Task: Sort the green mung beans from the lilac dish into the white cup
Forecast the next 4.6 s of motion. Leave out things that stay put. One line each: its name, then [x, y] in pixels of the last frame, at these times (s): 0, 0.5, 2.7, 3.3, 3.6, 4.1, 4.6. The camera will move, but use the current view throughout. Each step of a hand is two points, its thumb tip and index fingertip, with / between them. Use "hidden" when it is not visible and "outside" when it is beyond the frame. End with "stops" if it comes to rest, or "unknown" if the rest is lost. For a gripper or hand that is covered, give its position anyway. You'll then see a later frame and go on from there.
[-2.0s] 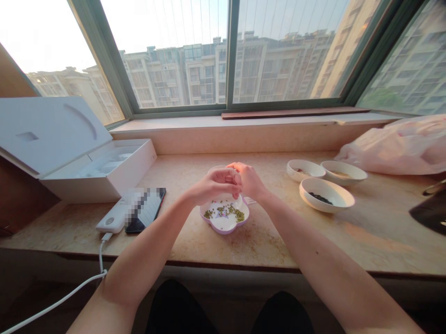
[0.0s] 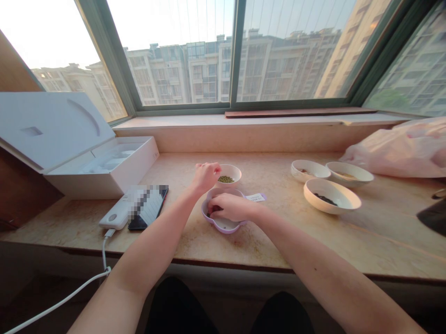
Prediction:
pinch of green mung beans: [213, 210] [216, 200] [229, 169] hidden hidden hidden hidden
left hand: [217, 172]/[221, 174] [219, 171]/[223, 172] [233, 211]/[235, 215] [243, 217]/[235, 215] [237, 209]/[235, 214] [234, 209]/[237, 213] [233, 204]/[237, 211]
right hand: [212, 216]/[213, 218] [216, 203]/[219, 205] [227, 170]/[229, 167] [227, 175]/[222, 172] stops

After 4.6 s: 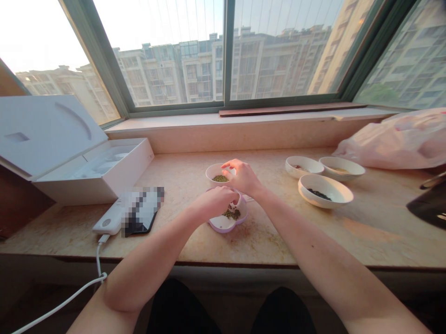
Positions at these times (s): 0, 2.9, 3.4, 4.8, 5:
pinch of green mung beans: hidden hidden [216, 188] [228, 178] [227, 178]
left hand: [229, 203]/[234, 209] [213, 172]/[219, 173] [214, 170]/[219, 170] [223, 213]/[228, 209] [222, 204]/[225, 210]

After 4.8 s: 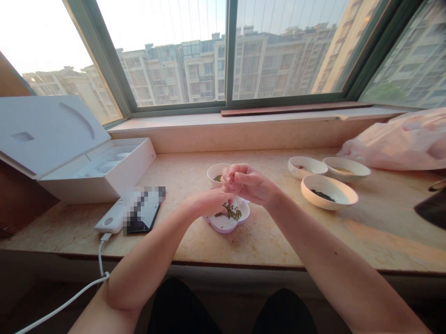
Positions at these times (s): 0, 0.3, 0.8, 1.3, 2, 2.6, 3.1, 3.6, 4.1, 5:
pinch of green mung beans: [229, 178] [229, 178] [231, 171] [232, 165] [235, 164] [227, 166] hidden hidden hidden hidden
pinch of green mung beans: hidden hidden hidden hidden hidden [235, 205] [232, 198] [221, 186] [218, 183] [219, 183]
left hand: [225, 213]/[230, 209] [223, 204]/[227, 210] [226, 201]/[224, 207] [223, 197]/[222, 205] [232, 206]/[230, 209] [240, 217]/[236, 213] [238, 208]/[229, 203] [226, 191]/[217, 191] [222, 185]/[214, 187] [219, 183]/[215, 190]
right hand: [234, 177]/[232, 179] [234, 178]/[232, 180] [236, 169]/[237, 177] [237, 161]/[237, 169] [240, 161]/[239, 169] [225, 167]/[222, 166] [226, 174]/[221, 171] [219, 193]/[220, 196] [214, 219]/[208, 211] [216, 212]/[210, 213]

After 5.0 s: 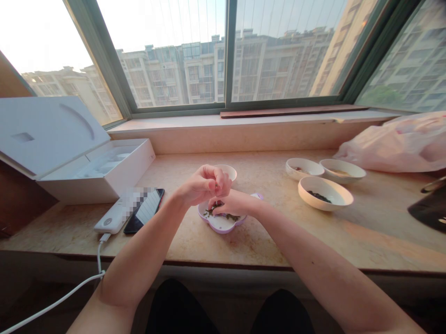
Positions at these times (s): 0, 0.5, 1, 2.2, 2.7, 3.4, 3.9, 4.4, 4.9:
pinch of green mung beans: [217, 184] [221, 174] hidden hidden hidden hidden hidden hidden hidden
pinch of green mung beans: hidden hidden [211, 202] [216, 183] [226, 181] [224, 180] [227, 167] [226, 172] hidden
pinch of green mung beans: hidden hidden hidden hidden hidden hidden [233, 206] [235, 201] [222, 194]
left hand: [217, 185]/[213, 191] [227, 175]/[226, 176] [217, 174]/[220, 177] [223, 185]/[227, 181] unknown
right hand: [214, 213]/[209, 213] [215, 211]/[213, 214] [211, 207]/[214, 211] [214, 183]/[219, 191] [224, 183]/[227, 189] [222, 178]/[226, 187] [226, 162]/[229, 168] [225, 174]/[224, 176] [228, 182]/[225, 180]

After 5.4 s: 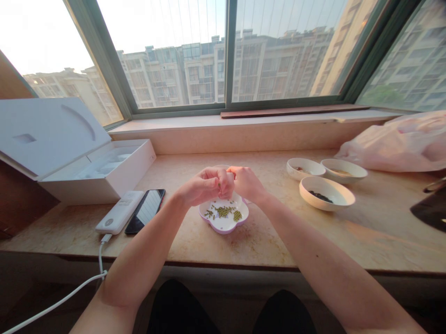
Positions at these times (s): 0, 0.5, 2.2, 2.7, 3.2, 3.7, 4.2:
pinch of green mung beans: [220, 183] [215, 169] hidden hidden hidden hidden hidden
pinch of green mung beans: hidden hidden [219, 183] [227, 172] [223, 173] hidden hidden
left hand: [222, 182]/[216, 189] [216, 169]/[218, 172] [219, 178]/[219, 180] [237, 208]/[238, 205] [229, 212]/[228, 217] [233, 209]/[234, 218] [225, 206]/[230, 213]
right hand: [227, 180]/[225, 182] [214, 211]/[208, 207] [217, 188]/[220, 181] [227, 173]/[228, 164] [222, 177]/[219, 175] [223, 175]/[220, 176] [226, 174]/[222, 175]

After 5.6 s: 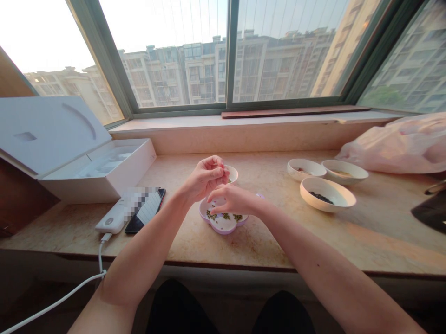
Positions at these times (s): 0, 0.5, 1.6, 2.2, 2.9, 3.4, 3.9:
pinch of green mung beans: hidden [214, 210] [213, 203] [219, 187] [236, 177] [226, 173] [223, 176]
left hand: [228, 171]/[219, 169] [227, 169]/[221, 167] [218, 176]/[223, 178] [222, 183]/[221, 184] [226, 221]/[237, 209] [225, 216]/[228, 217] [226, 209]/[225, 213]
right hand: [211, 213]/[207, 207] [211, 219]/[209, 216] [216, 210]/[211, 208] [217, 191]/[218, 185] [239, 181]/[237, 174] [225, 175]/[227, 169] [225, 177]/[218, 178]

